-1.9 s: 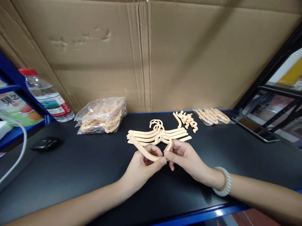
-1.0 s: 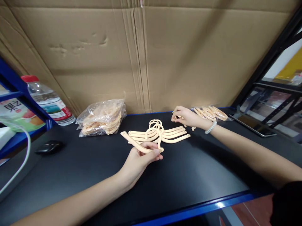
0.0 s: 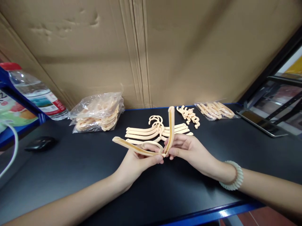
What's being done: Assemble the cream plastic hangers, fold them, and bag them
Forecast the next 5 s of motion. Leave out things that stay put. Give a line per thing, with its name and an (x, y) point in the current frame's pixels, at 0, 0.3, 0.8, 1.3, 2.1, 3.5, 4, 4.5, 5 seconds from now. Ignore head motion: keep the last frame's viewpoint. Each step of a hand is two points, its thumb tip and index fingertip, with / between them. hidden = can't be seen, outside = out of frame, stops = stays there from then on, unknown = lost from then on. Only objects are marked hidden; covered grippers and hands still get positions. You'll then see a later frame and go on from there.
cream plastic hanger: (158, 154) (159, 156) (160, 156) (160, 157) (159, 153) (161, 143) (160, 134) (157, 126) (158, 124)
cream hanger arm piece: (171, 131) (172, 133) (172, 132) (171, 133) (170, 134) (178, 144) (173, 137) (169, 128) (172, 126)
cream plastic hanger: (160, 138) (160, 138) (160, 138) (160, 138) (160, 138) (160, 138) (160, 130) (157, 124) (158, 121)
cream plastic hanger: (159, 133) (159, 133) (159, 133) (159, 133) (159, 133) (159, 133) (159, 127) (157, 121) (157, 118)
cream plastic hanger pile: (159, 129) (159, 129) (159, 129) (159, 129) (159, 129) (159, 129) (158, 124) (156, 118) (156, 118)
left hand: (165, 158)/(162, 155) (167, 160)/(163, 157) (168, 159)/(165, 157) (166, 160)/(164, 158) (162, 155)/(159, 156) (141, 150)/(145, 151) (139, 139)/(144, 137) (138, 133)/(142, 132) (138, 135)/(142, 134)
right hand: (167, 152)/(165, 144) (166, 153)/(164, 149) (165, 155)/(164, 151) (166, 154)/(164, 151) (164, 156)/(164, 155) (184, 142)/(185, 143) (181, 135)/(181, 137) (177, 127)/(175, 126) (205, 104)/(202, 106)

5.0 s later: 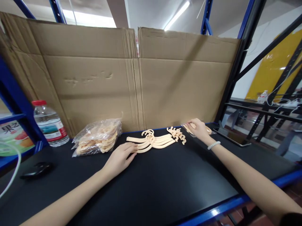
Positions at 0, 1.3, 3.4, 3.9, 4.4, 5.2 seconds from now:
left hand: (135, 153)/(139, 153) (149, 143)/(145, 136) (137, 154)/(141, 148) (138, 154)/(141, 148) stops
right hand: (187, 124)/(186, 126) (151, 141)/(154, 134) (218, 125)/(220, 123) unknown

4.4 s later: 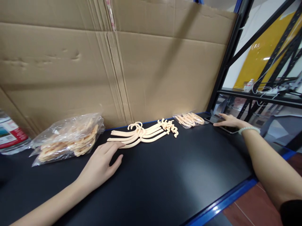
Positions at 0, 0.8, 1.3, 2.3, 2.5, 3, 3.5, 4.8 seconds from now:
cream plastic hanger: (141, 139) (141, 139) (141, 139) (141, 139) (141, 139) (141, 139) (138, 140) (134, 144)
cream hanger arm piece: (155, 138) (155, 138) (155, 138) (155, 138) (155, 138) (155, 138) (155, 138) (153, 145)
cream hooked hanger end piece: hidden hidden hidden (172, 125) (170, 126) (172, 128) (171, 123) (169, 135)

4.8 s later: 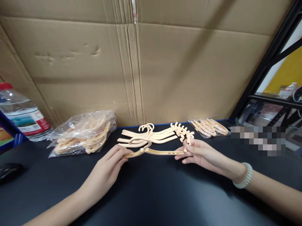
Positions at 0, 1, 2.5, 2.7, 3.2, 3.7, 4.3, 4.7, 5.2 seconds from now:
cream plastic hanger: (144, 149) (146, 151) (139, 145) (141, 163) (144, 165) stops
cream hanger arm piece: (165, 153) (166, 153) (159, 155) (163, 171) (165, 170) stops
cream hooked hanger end piece: (186, 145) (188, 138) (189, 157) (191, 165) (193, 166) stops
left hand: (125, 158)/(133, 156) (128, 158)/(134, 157) (120, 159)/(118, 161) (119, 171)/(113, 178) (119, 172)/(118, 177) (121, 168)/(119, 172) (118, 162)/(119, 161) (120, 158)/(122, 151) (124, 148)/(127, 143)
right hand: (183, 144)/(184, 150) (183, 147)/(187, 149) (193, 156)/(194, 156) (195, 162)/(196, 163) (197, 161)/(199, 163) (196, 160)/(199, 160) (195, 140)/(196, 141) (196, 140)/(193, 141) (193, 138)/(190, 140)

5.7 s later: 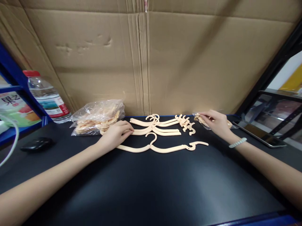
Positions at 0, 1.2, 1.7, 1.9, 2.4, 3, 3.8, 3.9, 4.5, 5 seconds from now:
cream plastic hanger: (153, 129) (150, 125) (150, 131) (150, 131) (152, 131) (153, 131) (154, 130) (154, 126) (148, 120) (152, 154)
cream hooked hanger end piece: (203, 120) (199, 120) (193, 125) (193, 126) (192, 126) (193, 124) (196, 124) (196, 125) (196, 123) (196, 143)
left hand: (133, 131)/(134, 133) (133, 136)/(136, 135) (134, 137)/(137, 137) (134, 137)/(137, 137) (134, 137)/(137, 137) (135, 138)/(138, 137) (134, 139)/(138, 137) (135, 139)/(139, 137) (132, 137)/(132, 133) (130, 151)/(125, 158)
right hand: (201, 115)/(197, 116) (189, 129)/(191, 125) (190, 131)/(191, 134) (189, 135)/(191, 135) (188, 136)/(190, 136) (187, 135)/(192, 136) (186, 133)/(192, 134) (187, 133)/(192, 134) (197, 121)/(193, 124) (198, 142)/(198, 143)

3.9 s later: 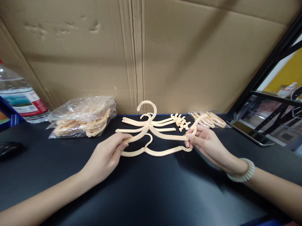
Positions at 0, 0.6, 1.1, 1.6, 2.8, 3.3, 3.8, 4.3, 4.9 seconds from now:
cream plastic hanger: (149, 127) (142, 121) (147, 159) (145, 148) (146, 144) stops
cream hooked hanger end piece: (194, 126) (194, 124) (194, 146) (191, 147) (189, 142) (190, 140) stops
left hand: (127, 142)/(132, 140) (123, 140)/(124, 135) (121, 158)/(115, 165) unknown
right hand: (185, 135)/(190, 136) (195, 122)/(191, 125) (196, 145)/(195, 145) (193, 149)/(192, 147) (191, 144)/(190, 142) (193, 143)/(189, 138) (193, 143)/(189, 138) (191, 130)/(189, 129) (188, 133)/(186, 133)

